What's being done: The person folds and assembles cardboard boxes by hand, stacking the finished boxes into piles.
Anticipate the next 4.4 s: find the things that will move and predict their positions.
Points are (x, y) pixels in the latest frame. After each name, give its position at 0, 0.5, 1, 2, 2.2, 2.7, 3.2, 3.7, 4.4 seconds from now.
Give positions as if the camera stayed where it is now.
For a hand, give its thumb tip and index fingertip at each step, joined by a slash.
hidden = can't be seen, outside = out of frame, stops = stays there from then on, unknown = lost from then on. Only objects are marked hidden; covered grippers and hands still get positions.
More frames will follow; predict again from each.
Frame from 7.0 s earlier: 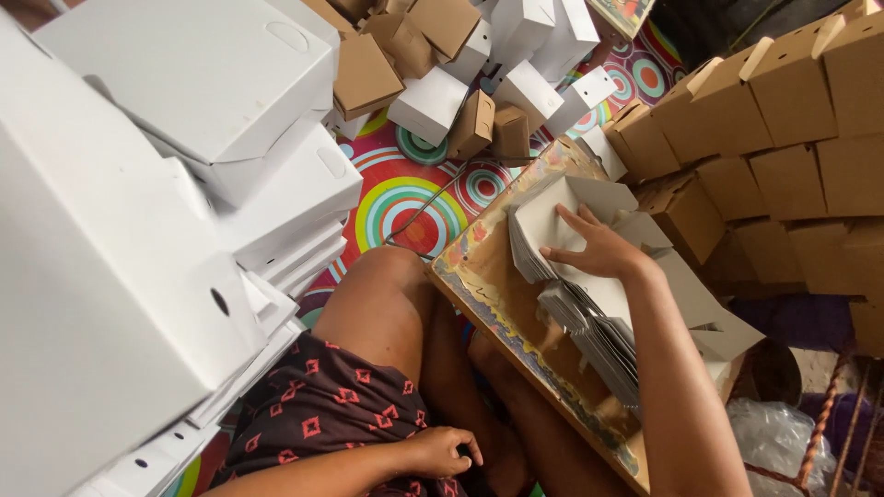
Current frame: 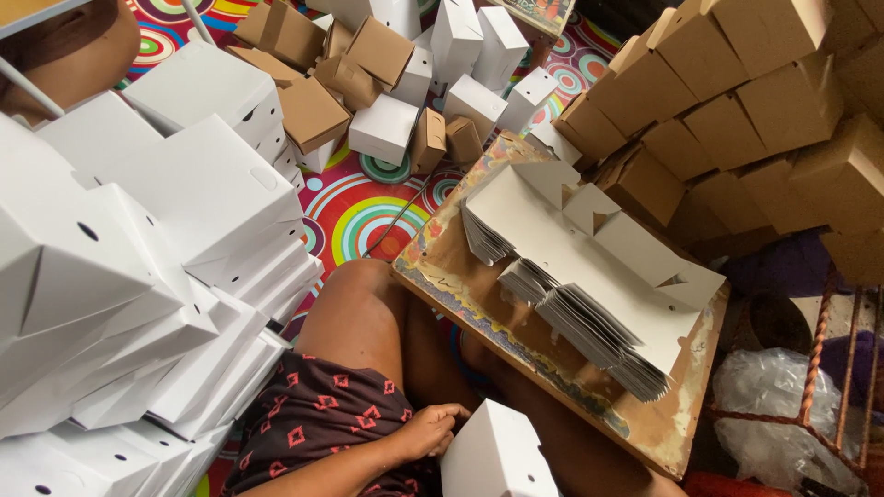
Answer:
white cardboard box: (497, 456) (492, 461) outside outside outside outside outside (483, 441) outside
left hand: (450, 424)/(466, 428) (447, 431)/(458, 442) (444, 459)/(448, 468) (443, 474)/(453, 482) (442, 475)/(450, 485) (446, 471)/(462, 480) (464, 481)/(467, 487) outside (452, 493)/outside

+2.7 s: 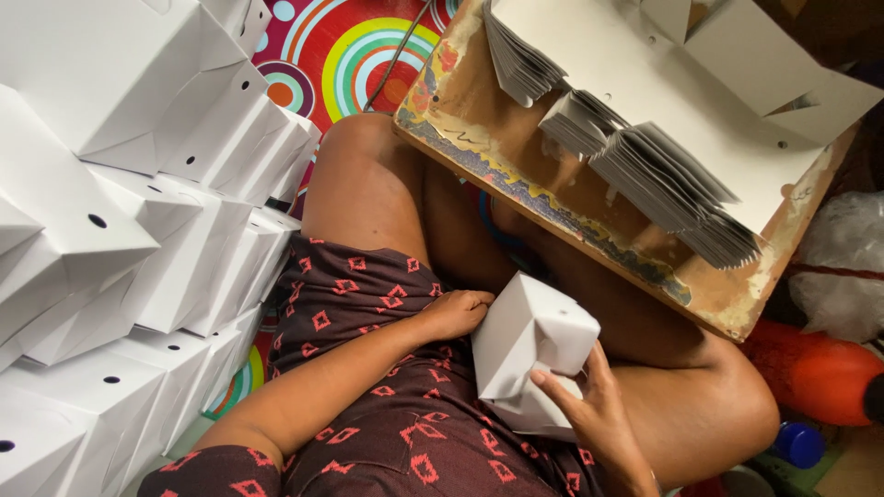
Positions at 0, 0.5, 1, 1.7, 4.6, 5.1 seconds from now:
white cardboard box: (533, 352) (536, 344) (523, 280) (532, 414) (527, 307) (532, 322)
left hand: (482, 304)/(499, 310) (501, 312)/(504, 316) (492, 331)/(487, 337) (488, 324)/(482, 342) (500, 290)/(501, 306) (512, 277)/(508, 300)
right hand: (538, 373)/(555, 331) (560, 379)/(563, 332) (589, 378)/(572, 341) (654, 396)/(630, 356) unknown

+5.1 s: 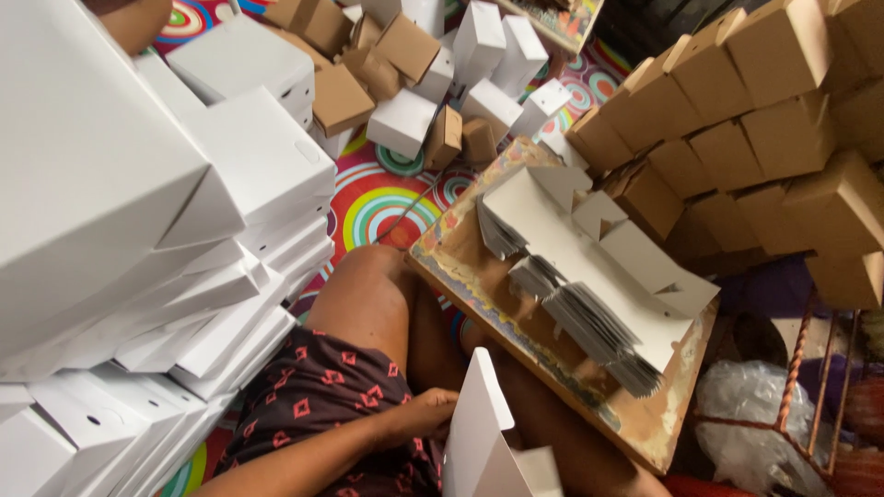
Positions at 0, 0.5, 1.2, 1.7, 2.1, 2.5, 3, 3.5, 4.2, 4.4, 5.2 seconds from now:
white cardboard box: (490, 442) (540, 420) (615, 268) (594, 266) stops
white cardboard box: (262, 159) (262, 159) (262, 159) (262, 159) (262, 159) (262, 159) (262, 159) (262, 159) (231, 206) (222, 207) (505, 376)
left hand: (473, 402)/(468, 424) (462, 386)/(454, 392) (446, 408)/(459, 410) (439, 413)/(457, 415) (443, 419)/(459, 420) (444, 428)/(459, 428) (443, 436)/(459, 438) (452, 427)/(462, 433) (450, 430)/(463, 437) (450, 432)/(465, 437) (454, 424)/(460, 432)

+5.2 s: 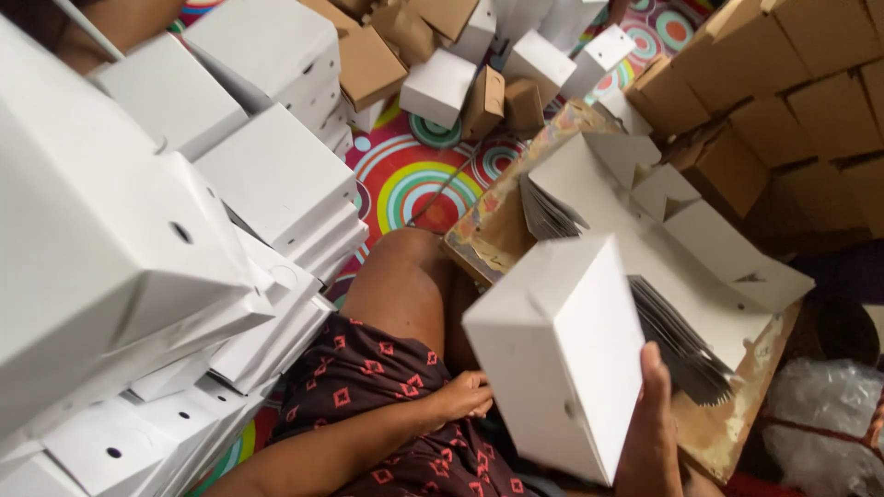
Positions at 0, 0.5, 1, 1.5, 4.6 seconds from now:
white cardboard box: (564, 356) (497, 441) (496, 454) (539, 410) (526, 392)
left hand: (497, 391)/(503, 400) (491, 387)/(501, 385) (491, 395)/(502, 386) (487, 390)/(500, 378) (483, 388)/(482, 365)
right hand: (660, 350)/(581, 337) (545, 447)/(548, 422) outside/(537, 417) (528, 428)/(611, 388) unknown

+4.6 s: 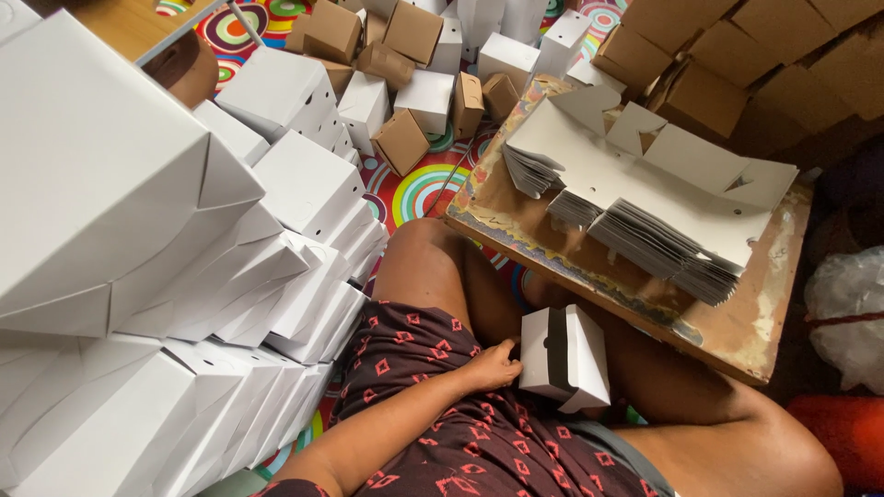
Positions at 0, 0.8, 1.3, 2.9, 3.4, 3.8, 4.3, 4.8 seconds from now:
white cardboard box: (564, 356) (575, 347) (574, 404) (554, 369) (555, 364) (550, 381) (546, 410) (547, 414)
left hand: (523, 362)/(521, 344) (520, 364)/(529, 346) (522, 360)/(531, 360) (514, 357)/(528, 361) (516, 356)/(529, 363) (522, 361)/(534, 364) (530, 388)/(538, 377) (531, 384)/(538, 380)

